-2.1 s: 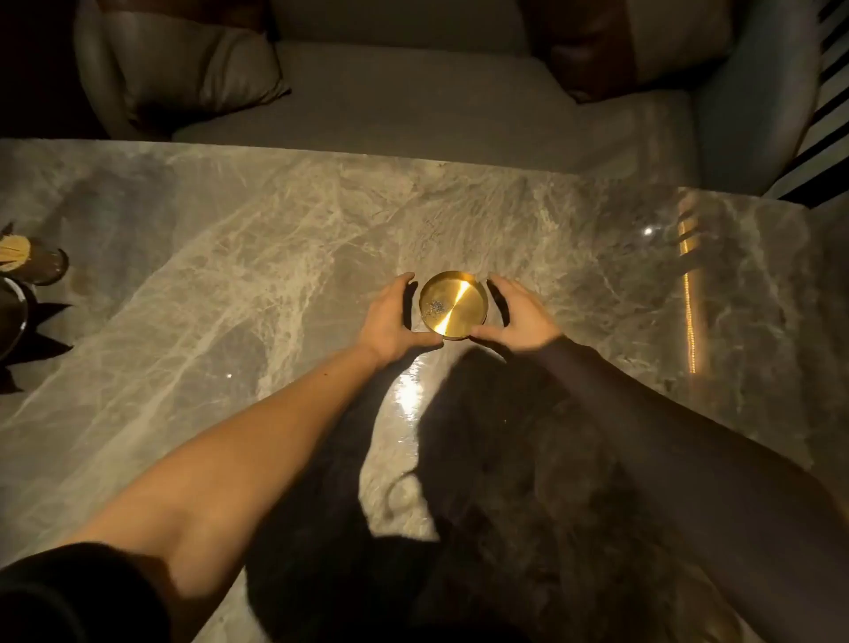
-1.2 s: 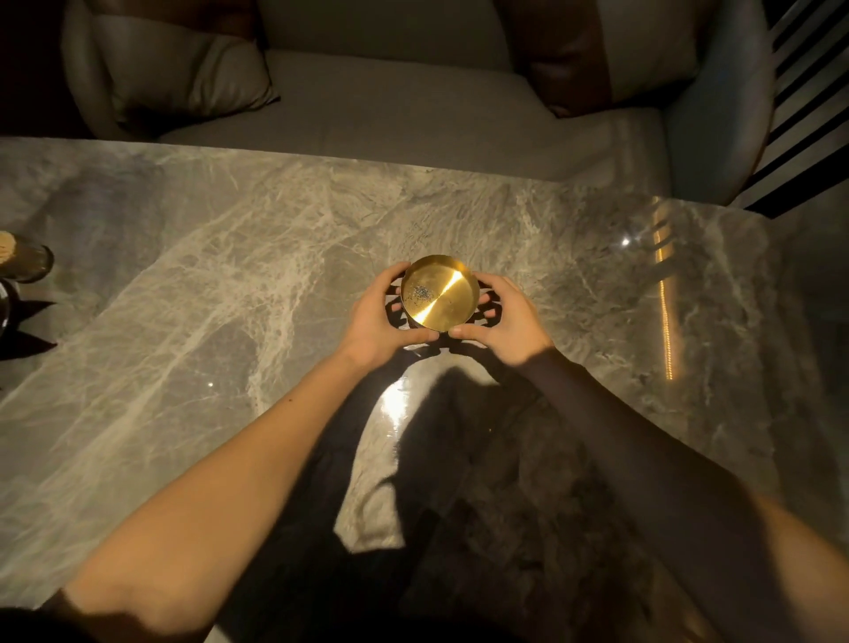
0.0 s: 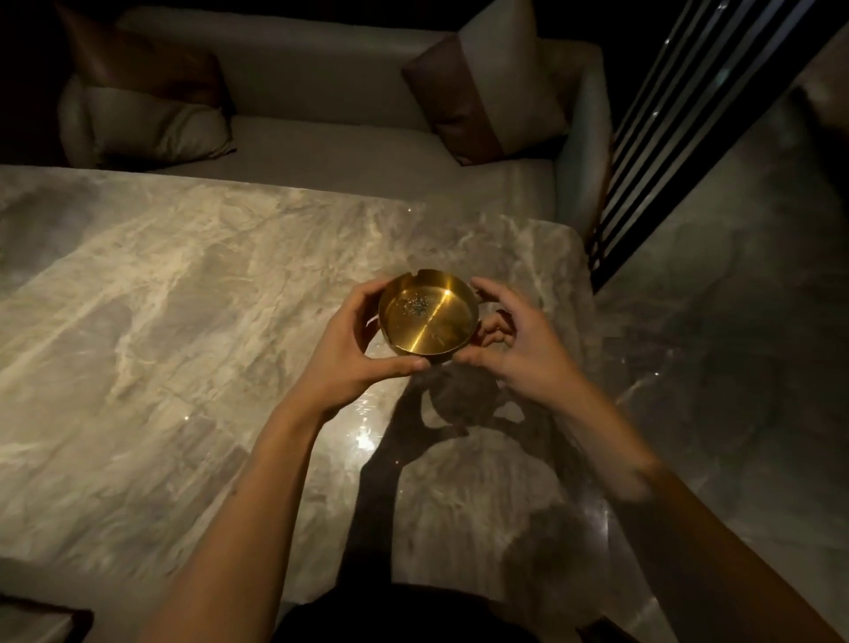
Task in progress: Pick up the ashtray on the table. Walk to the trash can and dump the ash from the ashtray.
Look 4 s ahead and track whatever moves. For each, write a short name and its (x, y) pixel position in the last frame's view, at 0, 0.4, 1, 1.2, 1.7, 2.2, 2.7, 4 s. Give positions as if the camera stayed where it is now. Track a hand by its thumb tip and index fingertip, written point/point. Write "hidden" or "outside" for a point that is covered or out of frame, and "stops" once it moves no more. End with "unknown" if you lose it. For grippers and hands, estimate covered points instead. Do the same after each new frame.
round gold metal ashtray: (428, 314) (438, 291) (501, 304) (558, 303) (723, 340) (677, 388) (648, 416) (576, 445)
left hand: (424, 367)/(401, 285) (426, 345)/(404, 257) (486, 356)/(471, 269) (550, 352)/(529, 271) (724, 376)/(674, 322) (675, 404)/(663, 377) (653, 421)/(628, 410) (572, 441)/(558, 445)
right hand: (456, 357)/(468, 281) (461, 337)/(480, 262) (518, 357)/(553, 285) (583, 351)/(603, 285) (755, 371)/(735, 327) (692, 406)/(686, 387) (667, 429)/(658, 419) (587, 440)/(585, 446)

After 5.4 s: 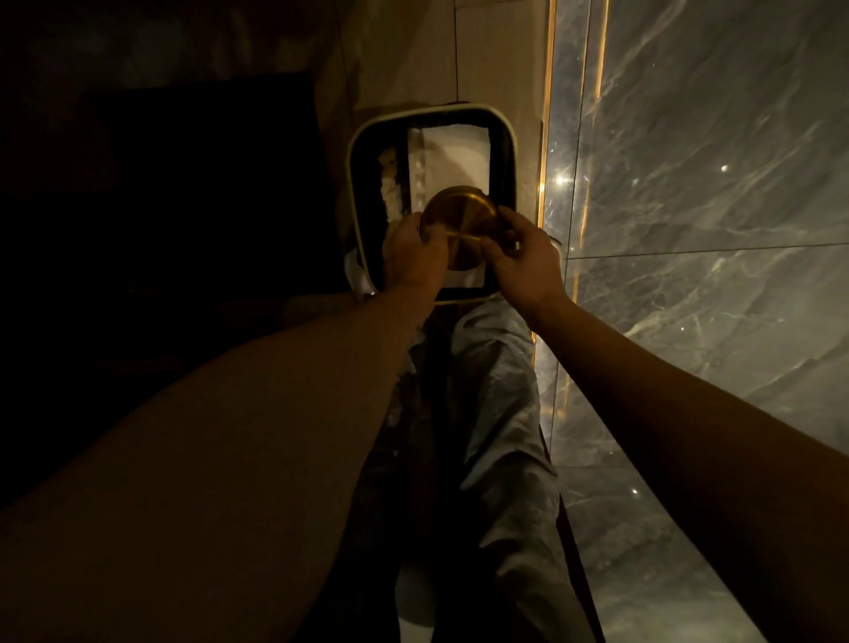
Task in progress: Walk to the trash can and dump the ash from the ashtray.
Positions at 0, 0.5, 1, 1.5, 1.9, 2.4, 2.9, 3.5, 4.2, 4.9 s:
round gold metal ashtray: (460, 227) (471, 230) (478, 245) (473, 239) (470, 248) (469, 251) (470, 238) (465, 245) (463, 235) (492, 227)
left hand: (438, 224)/(426, 217) (489, 285)/(432, 195) (493, 307)/(451, 193) (499, 288)/(445, 193) (507, 295)/(464, 217) (499, 294)/(459, 227) (505, 283)/(463, 203) (500, 295)/(457, 217) (500, 284)/(457, 203) (501, 241)/(475, 230)
right hand: (482, 235)/(490, 211) (490, 232)/(501, 204) (506, 241)/(513, 214) (499, 235)/(507, 193) (481, 266)/(475, 216) (472, 279)/(464, 223) (478, 258)/(477, 195) (477, 251)/(472, 186) (464, 254)/(462, 189) (530, 213)/(512, 210)

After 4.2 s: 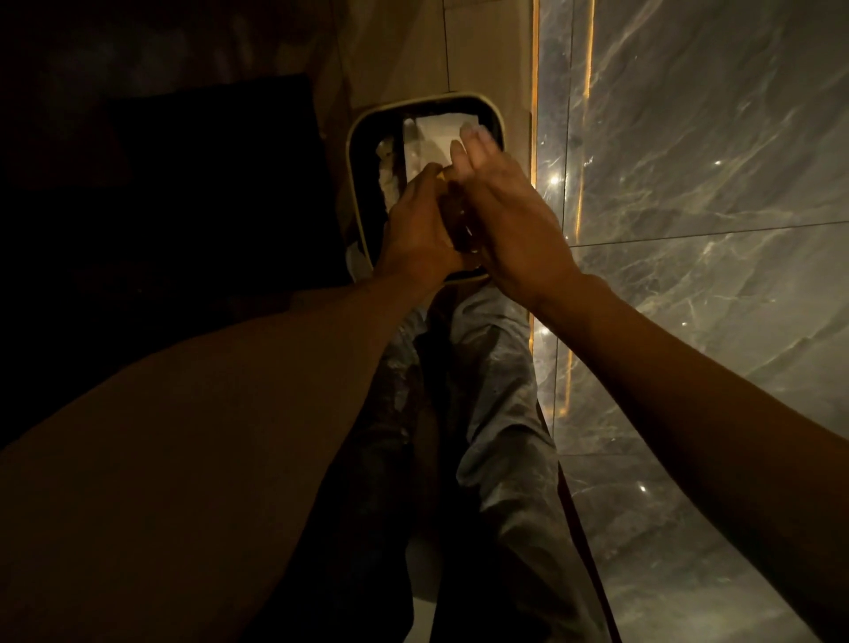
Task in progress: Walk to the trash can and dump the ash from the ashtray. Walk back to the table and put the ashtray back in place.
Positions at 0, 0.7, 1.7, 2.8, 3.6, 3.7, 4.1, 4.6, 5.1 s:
round gold metal ashtray: (456, 211) (484, 204) (530, 175) hidden hidden hidden hidden hidden hidden
left hand: (493, 254)/(450, 182) (492, 214)/(468, 209) (505, 205)/(461, 120) unknown
right hand: (457, 225)/(454, 166) (518, 187)/(501, 186) (624, 140)/(596, 127) unknown

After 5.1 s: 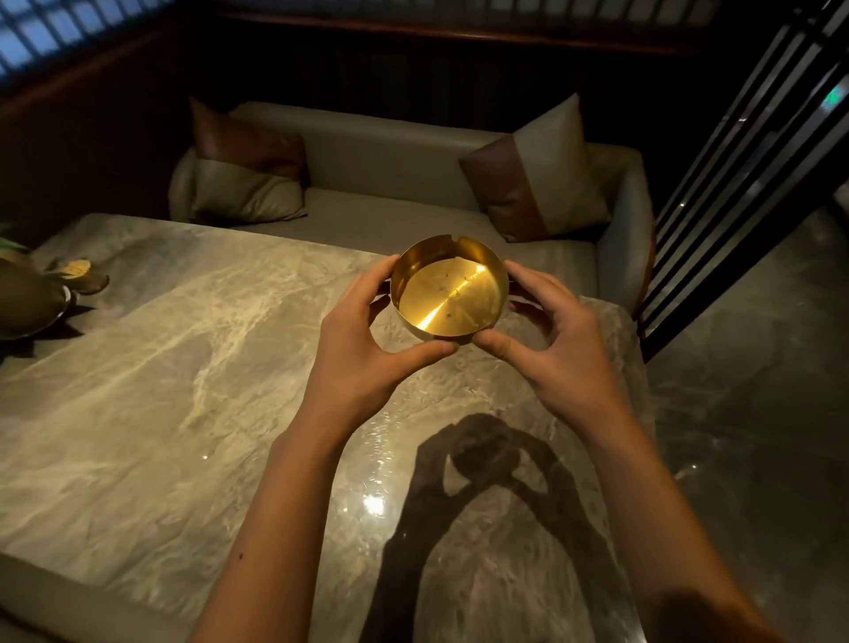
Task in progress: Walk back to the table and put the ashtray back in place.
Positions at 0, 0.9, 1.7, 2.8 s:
round gold metal ashtray: (448, 289) (167, 237) (46, 274) outside
left hand: (457, 347)/(410, 252) (160, 288)/(147, 208) (40, 317)/(12, 253) outside
right hand: (477, 336)/(501, 259) (174, 279)/(210, 217) (52, 306)/(80, 252) outside

